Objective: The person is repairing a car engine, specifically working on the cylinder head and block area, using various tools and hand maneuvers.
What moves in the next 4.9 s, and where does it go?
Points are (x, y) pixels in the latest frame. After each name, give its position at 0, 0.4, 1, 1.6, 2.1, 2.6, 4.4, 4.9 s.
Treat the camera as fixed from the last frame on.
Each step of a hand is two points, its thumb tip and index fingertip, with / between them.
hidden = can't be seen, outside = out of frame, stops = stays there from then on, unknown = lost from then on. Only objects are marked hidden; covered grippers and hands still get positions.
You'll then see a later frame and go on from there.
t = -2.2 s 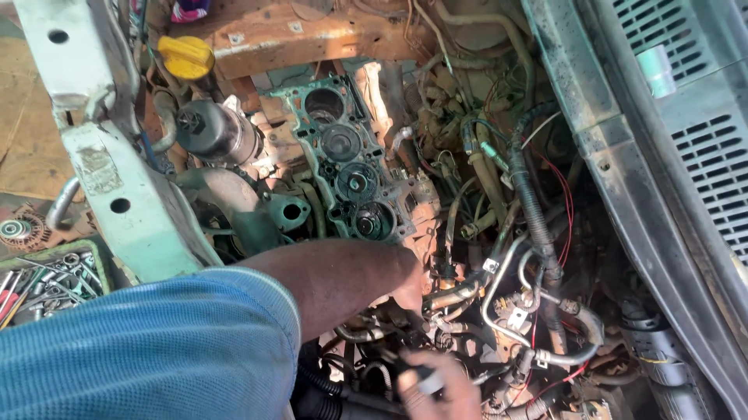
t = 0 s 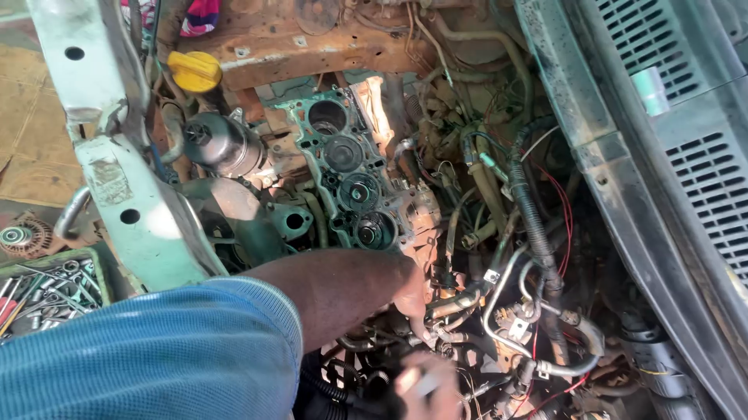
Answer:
ratchet wrench with blue grip: (407, 376) (414, 360) (358, 396) (433, 343) (427, 359) (394, 386) (401, 376) (432, 339)
right hand: (434, 348)/(441, 340) (436, 357)/(435, 342) (352, 408)/(365, 382) (469, 340)/(474, 324) (478, 354)/(459, 343) (383, 404)/(398, 370) (400, 398)/(413, 365) (479, 350)/(480, 327)

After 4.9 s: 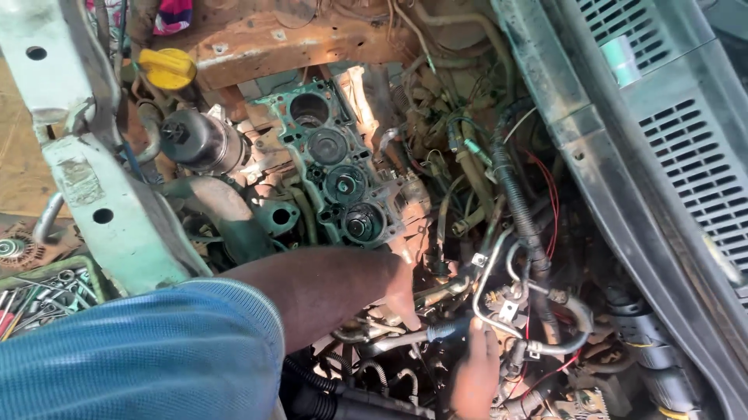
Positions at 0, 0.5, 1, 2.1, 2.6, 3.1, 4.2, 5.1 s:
ratchet wrench with blue grip: (428, 334) (375, 398) (364, 410) (396, 381) (425, 342) hidden (415, 356) (425, 346)
left hand: (415, 331)/(397, 300) (417, 336)/(392, 305) (417, 347)/(407, 298) (413, 337)/(389, 311) (408, 333)/(392, 305) (412, 342)/(394, 302) (407, 325)/(397, 302) (411, 338)/(388, 308)
right hand: (474, 343)/(475, 319) (394, 393)/(403, 375) (423, 364)/(430, 351) (415, 366)/(419, 353) (467, 327)/(455, 326) unknown

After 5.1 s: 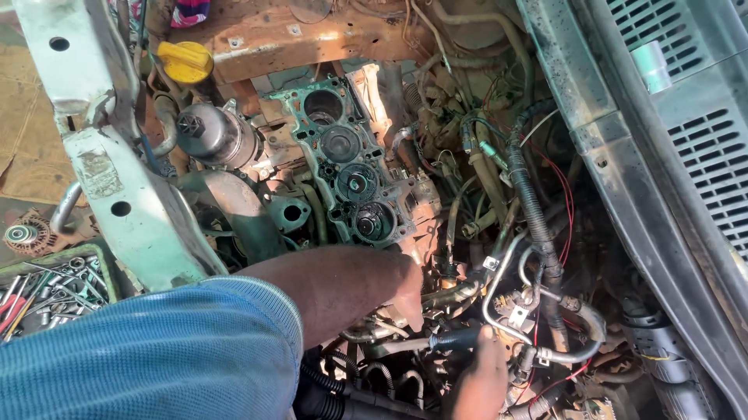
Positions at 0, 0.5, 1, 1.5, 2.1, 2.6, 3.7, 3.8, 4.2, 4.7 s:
ratchet wrench with blue grip: (432, 342) (419, 351) (392, 392) (366, 409) (398, 379) (423, 355) (433, 350) (435, 347) (397, 376) (376, 387)
right hand: (483, 336)/(470, 329) (458, 345)/(456, 333) (395, 397)/(405, 373) (414, 373)/(423, 357) (381, 381)/(394, 363) (451, 351)/(445, 345) (475, 335)/(467, 326) (479, 344)/(473, 337) (389, 375)/(401, 352) (367, 391)/(383, 364)

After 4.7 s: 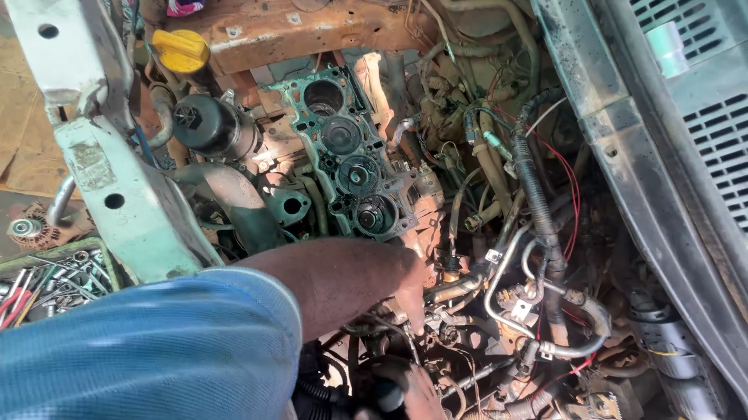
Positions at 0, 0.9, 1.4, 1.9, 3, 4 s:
ratchet wrench with blue grip: (381, 385) (437, 340) (442, 344) (431, 348) (428, 366) hidden
left hand: (414, 334)/(400, 302) (415, 335)/(393, 313) (420, 338)/(403, 304) (418, 331)/(402, 301) (423, 343)/(407, 299) (447, 331)/(437, 291)
right hand: (372, 389)/(388, 362) (487, 333)/(474, 325) (478, 333)/(477, 322) (453, 346)/(455, 327) (490, 349)/(463, 344) unknown

